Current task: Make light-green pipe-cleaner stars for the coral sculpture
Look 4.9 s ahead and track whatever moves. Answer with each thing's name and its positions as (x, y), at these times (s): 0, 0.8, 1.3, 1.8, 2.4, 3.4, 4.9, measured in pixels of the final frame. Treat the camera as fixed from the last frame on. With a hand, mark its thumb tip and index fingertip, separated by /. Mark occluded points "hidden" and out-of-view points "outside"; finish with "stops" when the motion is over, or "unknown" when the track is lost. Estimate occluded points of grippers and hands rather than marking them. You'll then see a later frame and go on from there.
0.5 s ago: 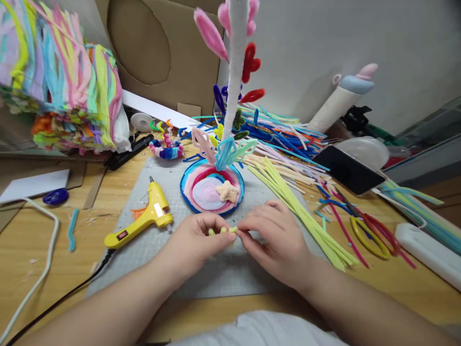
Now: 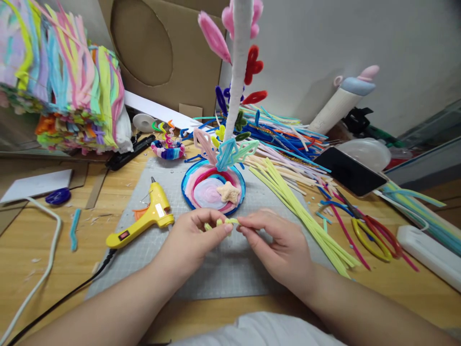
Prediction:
light-green zigzag pipe cleaner: (224, 222) (222, 219) (223, 215) (221, 215) (223, 228) (229, 232) (231, 215)
left hand: (236, 225)/(226, 232) (233, 219)/(223, 226) (230, 217)/(224, 220) (231, 218)/(224, 224) (239, 230)/(227, 237) (238, 228)/(229, 237) (220, 206)/(218, 199)
right hand: (245, 231)/(235, 226) (242, 242)/(225, 236) (247, 237)/(227, 219) (244, 233)/(227, 221) (246, 232)/(226, 226) (240, 231)/(237, 232) (247, 218)/(247, 220)

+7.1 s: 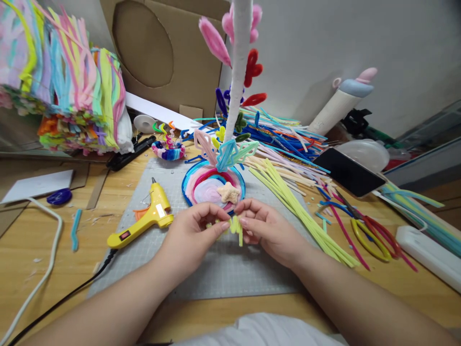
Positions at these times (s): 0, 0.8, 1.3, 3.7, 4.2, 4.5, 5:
light-green zigzag pipe cleaner: (234, 226) (230, 229) (232, 229) (225, 245) (225, 245) (236, 234) (223, 258)
red and yellow scissors: (366, 231) (366, 231) (366, 231) (366, 231) (366, 231) (394, 236) outside
right hand: (237, 219)/(236, 215) (236, 215)/(237, 220) (235, 219)/(237, 225) (349, 189)/(351, 199) (370, 240)/(373, 240) unknown

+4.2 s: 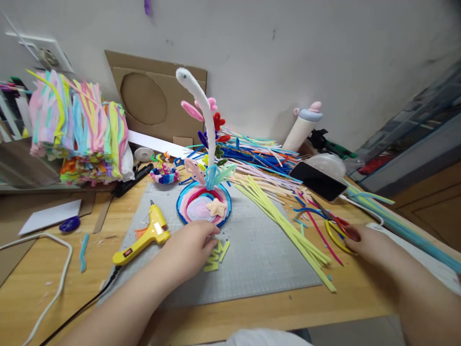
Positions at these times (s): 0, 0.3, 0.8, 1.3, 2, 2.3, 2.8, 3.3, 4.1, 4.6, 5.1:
light-green zigzag pipe cleaner: (217, 255) (226, 244) (212, 264) (230, 240) (244, 258) (241, 234) (238, 234) (242, 240) (240, 237) (259, 241) (275, 234)
red and yellow scissors: (335, 227) (348, 228) (390, 234) (265, 243) (249, 244) (249, 252) (245, 261) (246, 268) (249, 278) (272, 284) (290, 271)
left hand: (212, 241)/(219, 238) (227, 248)/(228, 242) (231, 248)/(233, 248) (214, 230)/(212, 237) (223, 240)/(218, 249) (224, 238)/(220, 234) (213, 234)/(217, 235) (216, 239)/(218, 240) (223, 243)/(221, 243) (244, 250)/(242, 247) (263, 239)/(260, 240)

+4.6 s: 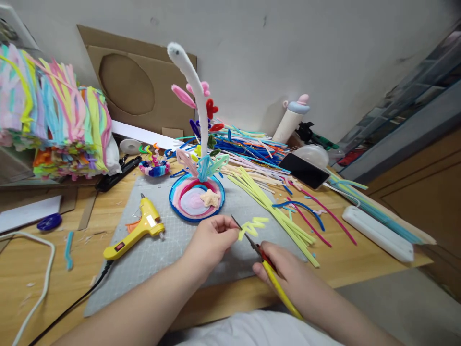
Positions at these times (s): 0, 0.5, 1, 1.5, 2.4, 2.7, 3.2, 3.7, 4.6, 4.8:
light-green zigzag pipe cleaner: (252, 227) (267, 220) (262, 223) (230, 222) (213, 211) (222, 239) (221, 239) (225, 241) (224, 236) (219, 232)
red and yellow scissors: (266, 263) (281, 251) (279, 250) (310, 222) (315, 221) stops
left hand: (239, 235)/(237, 233) (256, 225)/(253, 226) (254, 228)/(250, 230) (223, 228)/(218, 229) (205, 217)/(208, 218) (219, 220)/(214, 226) (221, 220)/(212, 229) (219, 224)/(210, 229) (213, 237)/(213, 237) (210, 244)/(209, 243)
right hand: (251, 264)/(263, 269) (266, 249)/(283, 262) (266, 252)/(283, 266) (307, 225)/(313, 228) (221, 203)/(219, 203) (215, 220)/(215, 218) (214, 221)/(218, 225) (212, 226)/(218, 229) (214, 223)/(219, 227) (227, 221)/(225, 215)

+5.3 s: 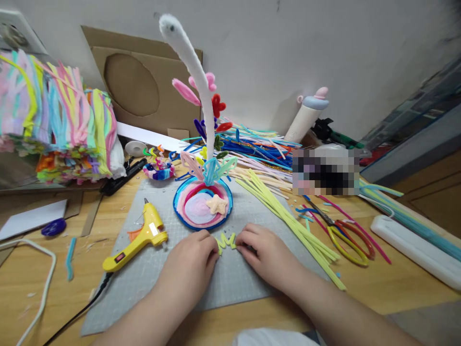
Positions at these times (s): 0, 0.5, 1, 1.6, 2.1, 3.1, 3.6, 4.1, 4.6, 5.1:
light-green zigzag pipe cleaner: (226, 242) (226, 246) (225, 244) (225, 251) (225, 252) (229, 260) (228, 256) (229, 257) (229, 259) (231, 263)
left hand: (213, 252)/(217, 258) (218, 254)/(220, 261) (220, 251)/(222, 257) (218, 250)/(223, 254) (220, 251)/(223, 258) (223, 255)/(225, 260) (217, 257)/(223, 261) (219, 257)/(223, 262) (220, 259)/(225, 265) (223, 259)/(224, 263)
right hand: (240, 247)/(236, 250) (234, 254)/(232, 257) (233, 252)/(227, 254) (233, 253)/(229, 254) (232, 254)/(229, 256) (234, 258)/(232, 260) stops

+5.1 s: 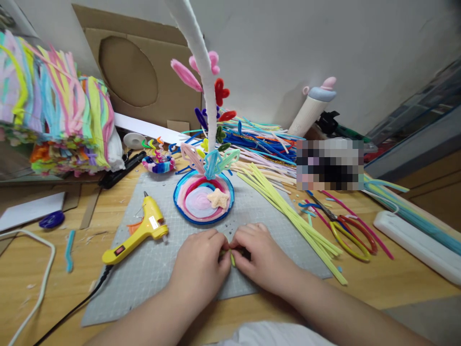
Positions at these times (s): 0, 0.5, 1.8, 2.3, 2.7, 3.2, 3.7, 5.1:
light-green zigzag pipe cleaner: (232, 257) (231, 249) (204, 251) (204, 265) (209, 262) (208, 240) (227, 208) (228, 242)
yellow hot glue gun: (144, 228) (144, 228) (144, 228) (144, 228) (144, 228) (144, 228) (144, 228) (166, 312)
left hand: (224, 253)/(225, 256) (223, 253)/(225, 257) (192, 257)/(194, 259) (195, 269)/(197, 270) (197, 275)/(199, 281) unknown
right hand: (236, 253)/(234, 253) (236, 251)/(238, 253) (214, 259)/(210, 252) (214, 269)/(210, 272) (216, 267)/(218, 262) (224, 244)/(223, 250) (241, 217)/(237, 220) (247, 250)/(242, 253)

